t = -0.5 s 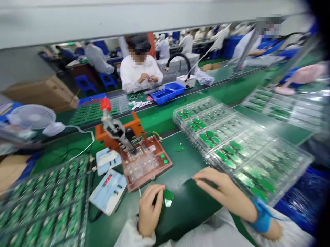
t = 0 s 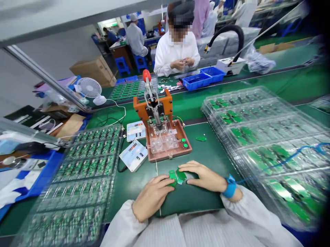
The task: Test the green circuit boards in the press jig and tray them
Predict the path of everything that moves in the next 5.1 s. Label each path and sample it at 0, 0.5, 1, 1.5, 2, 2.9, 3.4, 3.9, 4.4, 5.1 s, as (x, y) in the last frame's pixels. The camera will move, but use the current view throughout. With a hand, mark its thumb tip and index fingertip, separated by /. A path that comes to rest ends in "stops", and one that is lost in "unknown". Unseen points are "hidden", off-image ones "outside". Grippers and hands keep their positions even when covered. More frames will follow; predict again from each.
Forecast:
green circuit board: (173, 177) (166, 173) (159, 146) (159, 146) stops
green circuit board: (181, 175) (180, 168) (170, 143) stops
red-handled press jig lever: (146, 75) (146, 75) (146, 75) (146, 75) (146, 75) (144, 69) (146, 97) (146, 75) (145, 75) (148, 121)
left hand: (166, 190)/(175, 189) (164, 178)/(168, 174) (159, 149)/(160, 146) (159, 149)/(160, 146) (174, 168)/(176, 157) (179, 169)/(183, 161) (174, 169)/(178, 161) (176, 157)/(172, 146) (176, 155)/(171, 143) (181, 171)/(184, 163)
right hand: (186, 181)/(177, 172) (182, 171)/(176, 163) (171, 146)/(166, 141) (170, 147)/(167, 142) (185, 116)/(182, 109) (130, 53)/(132, 70) (122, 76)/(114, 64) (120, 42)/(119, 61) (117, 45)/(120, 66) (144, 120)/(126, 104)

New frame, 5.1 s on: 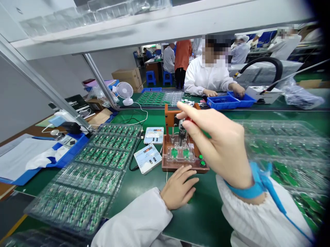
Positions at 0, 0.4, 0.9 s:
red-handled press jig lever: (188, 124) (188, 134) (188, 141)
right hand: (187, 122)/(177, 105) (187, 138)/(177, 130) (183, 146)/(176, 138)

